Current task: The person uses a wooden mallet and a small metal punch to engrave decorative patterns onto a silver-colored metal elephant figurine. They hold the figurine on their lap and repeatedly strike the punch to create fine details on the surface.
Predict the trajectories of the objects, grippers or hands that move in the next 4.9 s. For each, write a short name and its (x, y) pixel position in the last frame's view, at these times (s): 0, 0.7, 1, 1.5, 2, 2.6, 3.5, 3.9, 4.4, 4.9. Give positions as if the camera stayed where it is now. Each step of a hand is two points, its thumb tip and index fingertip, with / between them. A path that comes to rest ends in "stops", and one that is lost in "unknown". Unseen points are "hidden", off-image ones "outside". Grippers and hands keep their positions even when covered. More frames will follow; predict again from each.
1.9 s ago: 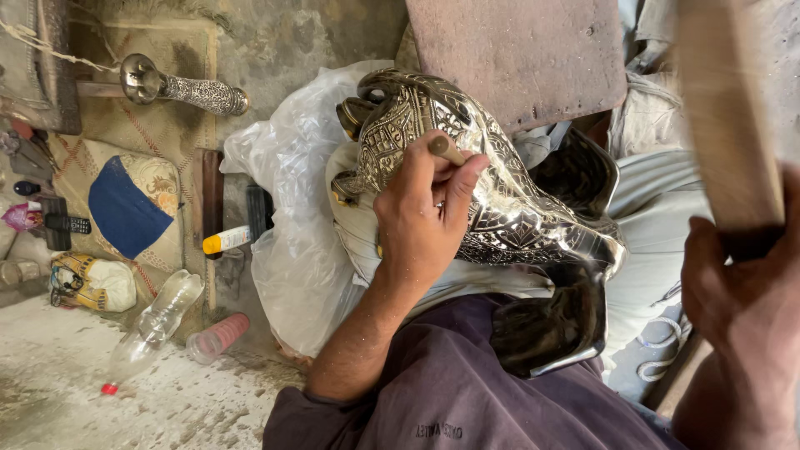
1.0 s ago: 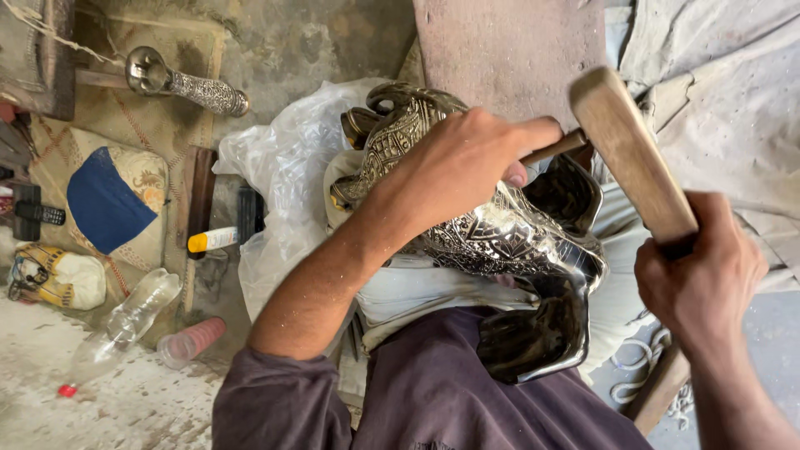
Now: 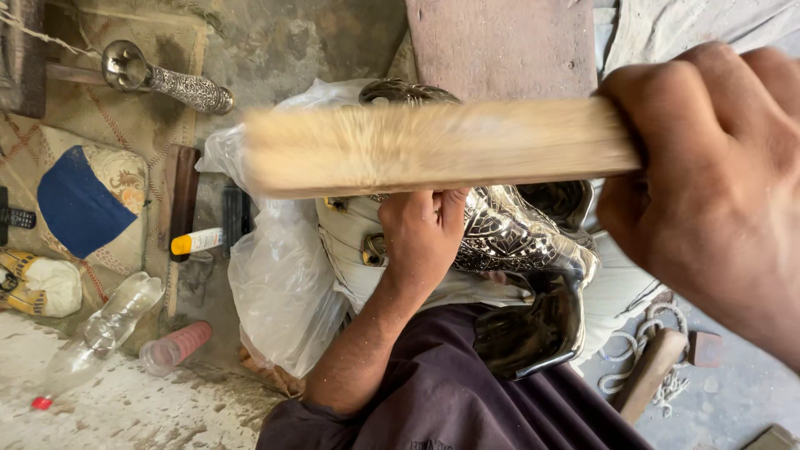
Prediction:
wooden mallet stick: (450, 148) (509, 153) (465, 96) (433, 176) (456, 164) (383, 115) (473, 163) (402, 148) (432, 141) (479, 165)
left hand: (472, 176)/(459, 165) (459, 183)/(446, 177) (464, 174)/(453, 176) (459, 185)/(445, 182) (462, 184)/(452, 177) (465, 176)/(454, 167) (464, 187)/(452, 190) (470, 184)/(458, 183) (470, 187)/(458, 187) (463, 204)/(454, 193)
right hand: (645, 144)/(629, 101) (673, 169)/(675, 87) (610, 122)/(615, 69) (589, 141)/(583, 98) (614, 129)/(586, 95) (619, 122)/(598, 82) (628, 138)/(594, 85) (618, 130)/(602, 92) (632, 149)/(611, 103) (615, 163)/(596, 121)

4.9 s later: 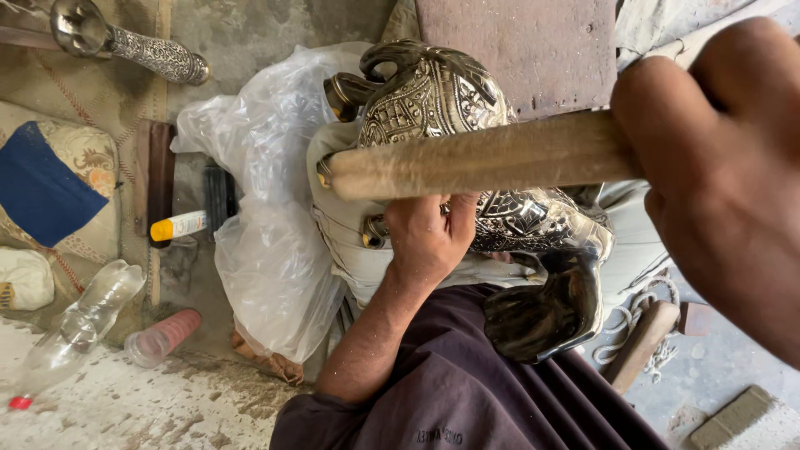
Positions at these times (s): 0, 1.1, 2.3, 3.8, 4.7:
wooden mallet stick: (494, 154) (693, 190) (630, 211) (561, 215) (654, 249)
small metal punch: hidden (421, 137) (568, 190) (566, 190) (576, 197)
silver metal elephant figurine: (490, 210) (537, 198) (554, 230) stops
left hand: (467, 191)/(457, 180) (456, 154)/(444, 139) (535, 185)/(577, 184) (539, 184)/(581, 180) (550, 194)/(579, 185)
right hand: (650, 152)/(635, 104) (675, 239)/(694, 247) (594, 325)/(635, 266) (576, 330)/(625, 270) (629, 332)/(644, 279)

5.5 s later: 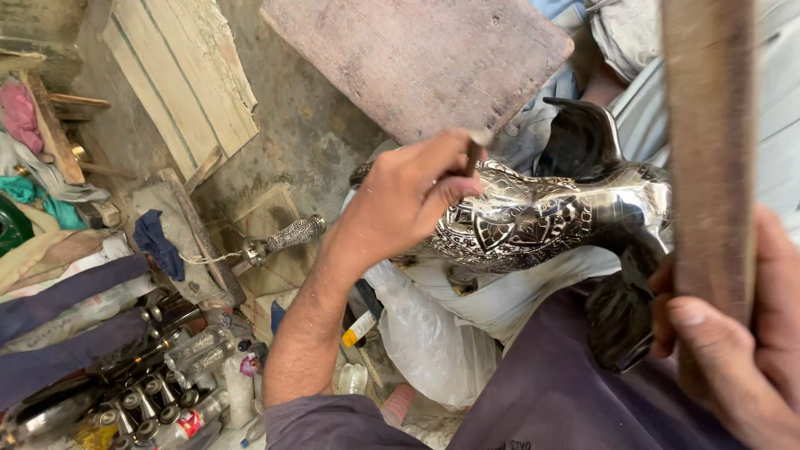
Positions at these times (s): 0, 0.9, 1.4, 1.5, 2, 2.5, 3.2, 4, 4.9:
wooden mallet stick: (710, 156) (730, 191) (716, 204) (723, 200) (762, 189) (761, 230) (759, 207) (667, 197) (696, 166)
small metal punch: (474, 155) (532, 206) (538, 200) (539, 203) (536, 200) (535, 196) (531, 192) (526, 192) (516, 180)
left hand: (474, 182)/(479, 149) (499, 219)/(522, 198) (503, 216)/(521, 194) (504, 218)/(527, 193) (497, 211)/(524, 195) (500, 212)/(520, 190) (508, 212)/(514, 184) (506, 208)/(510, 181) (496, 201)/(496, 172)
right hand: (682, 310)/(698, 235) (724, 253)/(734, 250) (707, 278)/(700, 256) (716, 297)/(697, 266) (712, 265)/(713, 241) (712, 256)/(720, 242) (712, 253)/(715, 238) (713, 236)/(718, 225) (729, 223)/(730, 218)

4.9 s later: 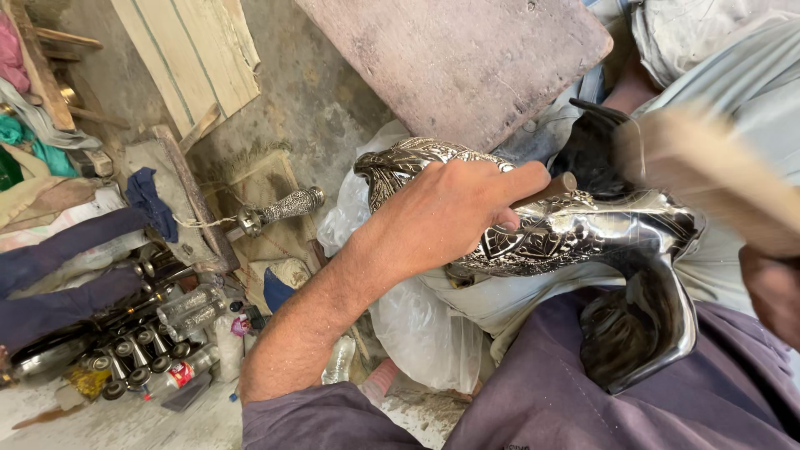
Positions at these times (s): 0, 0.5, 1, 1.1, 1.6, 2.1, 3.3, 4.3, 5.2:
wooden mallet stick: (722, 177) (789, 227) (722, 179) (789, 225) (701, 186) outside (622, 85) (673, 97) (690, 120)
small metal punch: (546, 190) (541, 186) (530, 190) (530, 192) (522, 192) (523, 177) (442, 164) (469, 189) (493, 197)
silver metal elephant figurine: (528, 230) (523, 229) (512, 232) (512, 232) (505, 230) (505, 223) (460, 238) (474, 255) (486, 249)
left hand: (521, 209)/(526, 179) (513, 211)/(521, 179) (494, 205)/(507, 185) (492, 203)/(509, 184) (489, 202)/(507, 184) (495, 203)/(494, 176) (443, 190)/(432, 147) (462, 218)/(463, 173) (447, 209)/(490, 177)
right hand: (746, 241)/(748, 236) (736, 240)/(742, 239) (727, 233)/(735, 231) (721, 238)/(728, 235) (754, 237)/(745, 236) (757, 242)/(751, 249) (699, 223)/(676, 136) (705, 272)/(725, 184) (692, 289)/(737, 199)

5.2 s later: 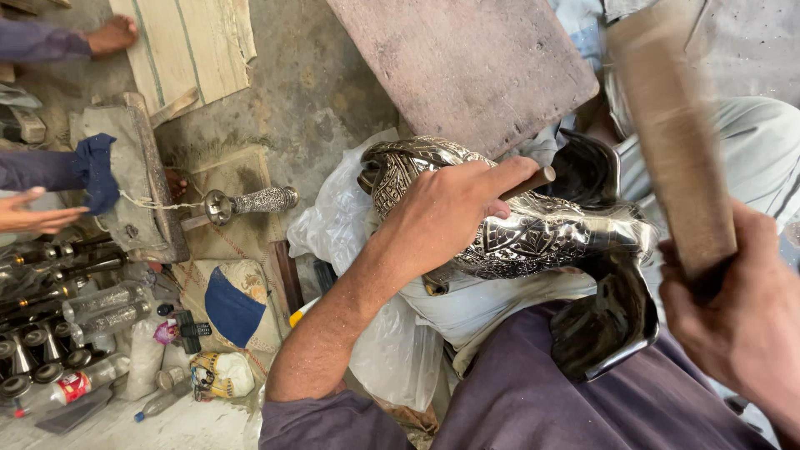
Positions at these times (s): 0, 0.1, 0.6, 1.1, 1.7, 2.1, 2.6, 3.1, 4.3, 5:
wooden mallet stick: (675, 144) (603, 189) (666, 176) (687, 108) (382, 224) (373, 229) (407, 213) (420, 194) (787, 75) (566, 55)
small metal punch: (528, 184) (525, 186) (524, 187) (383, 201) hidden hidden hidden hidden (353, 217) (416, 152)
silver metal elephant figurine: (515, 230) (513, 231) (508, 224) (455, 222) (475, 232) (465, 236) (475, 240) (465, 237) (460, 222) (477, 226)
left hand: (481, 193)/(529, 166) (479, 192)/(529, 164) (491, 196)/(537, 178) (417, 203)/(395, 189) (444, 220)/(433, 226) (437, 217)/(428, 207) (447, 221)/(435, 214) (450, 219)/(438, 216) (380, 212)/(357, 202) (439, 162)/(415, 141)
right hand: (671, 274)/(706, 203) (673, 274)/(698, 207) (667, 288)/(691, 227) (645, 233)/(701, 203) (479, 180)/(457, 146) (487, 166)/(464, 131) (497, 168)/(466, 133) (543, 148)/(496, 115) (708, 144)/(717, 142) (611, 126)/(618, 32)

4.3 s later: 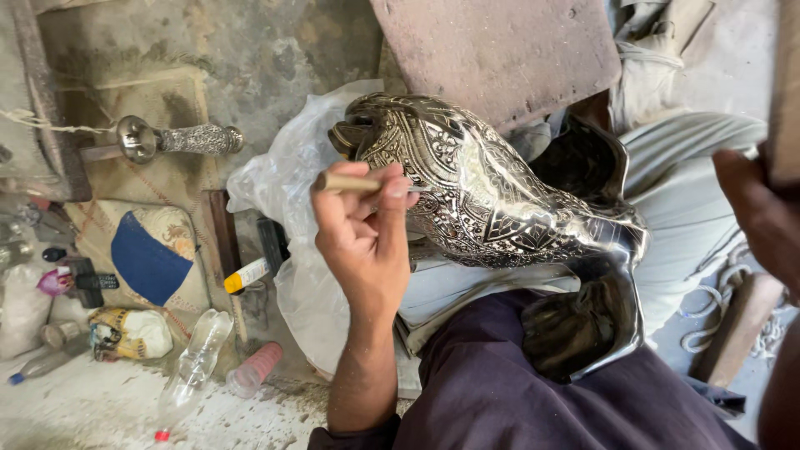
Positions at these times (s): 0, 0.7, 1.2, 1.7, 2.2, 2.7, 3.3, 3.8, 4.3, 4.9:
wooden mallet stick: (786, 106) (660, 33) (559, 2) (486, 29) outside (495, 17) (608, 17) (599, 33) (679, 23) (463, 92)
small metal punch: (362, 185) (455, 117) (446, 114) (452, 112) (444, 115) (449, 102) (498, 88) (487, 91) (430, 143) (438, 147)
silver metal elephant figurine: (494, 206) (513, 213) (500, 219) (490, 220) (492, 221) (492, 215) (497, 224) (486, 232) (483, 237) (484, 244)
left hand: (399, 183)/(369, 166) (482, 133)/(455, 103) (473, 135)/(445, 105) (474, 137)/(448, 117) (469, 134)/(444, 108) (473, 124)/(448, 113) (499, 126)/(492, 90) (484, 119)/(478, 92) (457, 159)/(435, 145) (461, 158)/(436, 145)
right hand: (706, 160)/(705, 159) (679, 124)/(737, 17) (668, 95)/(696, 10) (688, 102)/(706, 27) (676, 75)/outside (670, 89)/(690, 16) (719, 113)/(740, 54) (699, 135)/(711, 83) (697, 74)/(730, 13) (668, 95)/(645, 51)

